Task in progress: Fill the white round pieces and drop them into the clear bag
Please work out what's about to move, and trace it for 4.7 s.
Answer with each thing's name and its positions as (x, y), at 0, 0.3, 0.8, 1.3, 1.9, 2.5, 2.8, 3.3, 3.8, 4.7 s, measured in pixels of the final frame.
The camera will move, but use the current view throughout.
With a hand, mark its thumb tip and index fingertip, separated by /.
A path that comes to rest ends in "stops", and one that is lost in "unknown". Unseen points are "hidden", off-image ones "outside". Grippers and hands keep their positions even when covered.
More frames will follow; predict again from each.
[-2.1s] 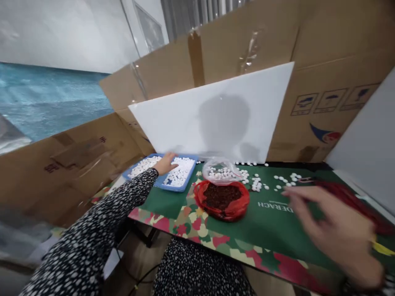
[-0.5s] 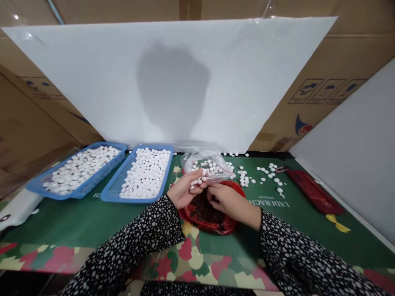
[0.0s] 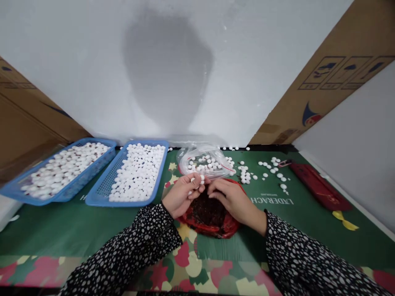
white round piece: hidden hidden hidden hidden hidden (203, 179) (203, 179) (205, 180) (208, 182) (207, 196)
left hand: (204, 176)/(207, 182) (206, 180)/(208, 176) (209, 181)/(209, 180) (211, 183)/(212, 182) (207, 177)/(207, 184) (205, 180)/(205, 177) (205, 179)/(205, 177) (207, 180)/(206, 179) (210, 182)/(208, 181) (200, 173)/(201, 177)
right hand: (212, 193)/(209, 197) (215, 182)/(213, 179) (214, 184)/(214, 185) (213, 185)/(213, 186) (220, 174)/(213, 166) (208, 199)/(206, 201) (211, 192)/(214, 192) (214, 183)/(215, 183) (212, 184)/(214, 183) (212, 185)/(205, 183)

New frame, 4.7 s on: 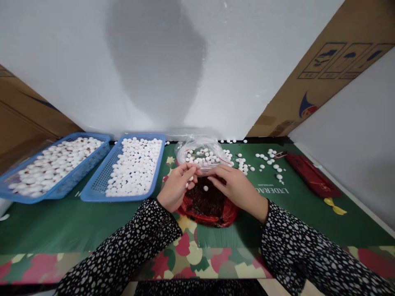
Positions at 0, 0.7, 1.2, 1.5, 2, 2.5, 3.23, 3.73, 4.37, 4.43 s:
handful of white round pieces: (189, 181) (184, 173) (191, 187) (192, 175) stops
left hand: (198, 166)/(199, 170) (200, 168)/(199, 171) (206, 175)/(204, 176) (204, 172)/(203, 171) (204, 173)/(203, 171) (205, 175)/(204, 175) (205, 174)/(203, 175) (204, 176)/(203, 178) (194, 174)/(197, 176) (194, 174)/(197, 177)
right hand: (210, 178)/(203, 176) (209, 172)/(203, 167) (210, 187)/(204, 190) (210, 187)/(206, 189) (209, 183)/(209, 186) (208, 179)/(207, 181) (209, 178)/(210, 180) (210, 178)/(210, 179) (193, 154)/(192, 157) (193, 153)/(192, 156)

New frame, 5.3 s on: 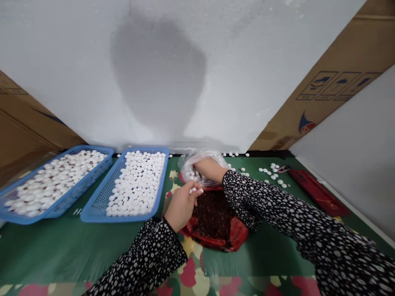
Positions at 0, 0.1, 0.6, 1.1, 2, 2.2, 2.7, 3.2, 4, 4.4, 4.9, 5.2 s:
handful of white round pieces: (194, 190) (193, 190) (190, 183) (200, 186) (200, 195) (201, 196) (191, 198) (199, 197) (194, 193) stops
left hand: (199, 190)/(201, 193) (199, 189)/(202, 193) (200, 181)/(201, 184) (214, 181)/(212, 183) (219, 194)/(216, 195) (220, 196)/(215, 199) (200, 179)/(197, 194) (208, 189)/(208, 192) (210, 192)/(209, 191) stops

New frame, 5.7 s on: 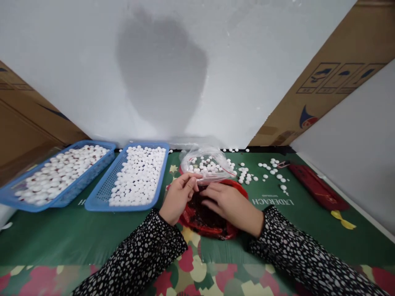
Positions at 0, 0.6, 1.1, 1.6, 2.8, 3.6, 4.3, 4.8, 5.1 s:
white round piece: hidden (199, 181) (202, 182) (205, 188) hidden hidden hidden hidden hidden
white round piece: hidden hidden hidden hidden hidden (200, 183) (203, 187) (206, 189) (204, 190)
left hand: (200, 178)/(201, 179) (202, 181)/(200, 180) (205, 182)/(203, 182) (207, 187)/(209, 186) (195, 184)/(199, 183) (203, 184)/(202, 179) (207, 186)/(204, 185) (210, 189)/(204, 191) (208, 189)/(202, 191)
right hand: (205, 198)/(197, 193) (205, 197)/(203, 198) (212, 186)/(209, 184) (209, 188)/(209, 191) (205, 196)/(200, 192) (210, 189)/(209, 186) (214, 183)/(212, 182) (211, 187)/(207, 185) (208, 191)/(204, 188)

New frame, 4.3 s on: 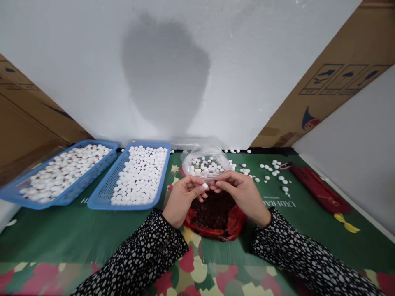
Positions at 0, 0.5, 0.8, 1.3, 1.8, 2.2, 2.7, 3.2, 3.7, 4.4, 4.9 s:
white round piece: hidden hidden hidden hidden hidden (200, 181) (204, 184) (202, 181) (202, 182) (210, 190) (207, 187)
left hand: (209, 186)/(206, 185) (212, 189)/(206, 192) (210, 189)/(204, 192) (201, 179)/(203, 184) (200, 179)/(196, 179) (204, 183)/(201, 179) (206, 184)/(203, 184) (205, 182)/(202, 179) (206, 183)/(204, 181) (213, 193)/(208, 191) (211, 190)/(204, 189)
right hand: (216, 183)/(214, 182) (213, 187)/(208, 186) (210, 191)/(206, 188) (214, 177)/(206, 172) (201, 202)/(198, 202) (209, 197)/(208, 200) (212, 189)/(212, 189) (209, 203)/(207, 204) (214, 187)/(212, 187) (214, 186)/(212, 185) (214, 187)/(210, 184)

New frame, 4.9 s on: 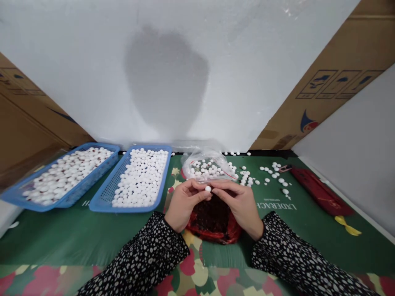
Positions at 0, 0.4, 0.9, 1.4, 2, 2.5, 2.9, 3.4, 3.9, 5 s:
handful of white round pieces: hidden hidden hidden hidden hidden hidden (129, 177) (132, 172) (196, 184) (205, 198)
left hand: (211, 193)/(204, 192) (209, 193)/(201, 193) (168, 192)/(169, 191) (143, 195)/(131, 182) (152, 184)/(143, 179) (149, 181)/(150, 180) (132, 165)/(136, 168) (133, 160)/(136, 164) (203, 173)/(206, 174) (212, 186)/(209, 194)
right hand: (214, 189)/(210, 186) (211, 191)/(206, 189) (220, 188)/(212, 183) (219, 204)/(212, 202) (214, 212)/(206, 210) (210, 214)/(205, 216) (210, 213)/(207, 217) (209, 211)/(210, 217) (210, 206)/(207, 207) (217, 192)/(216, 194)

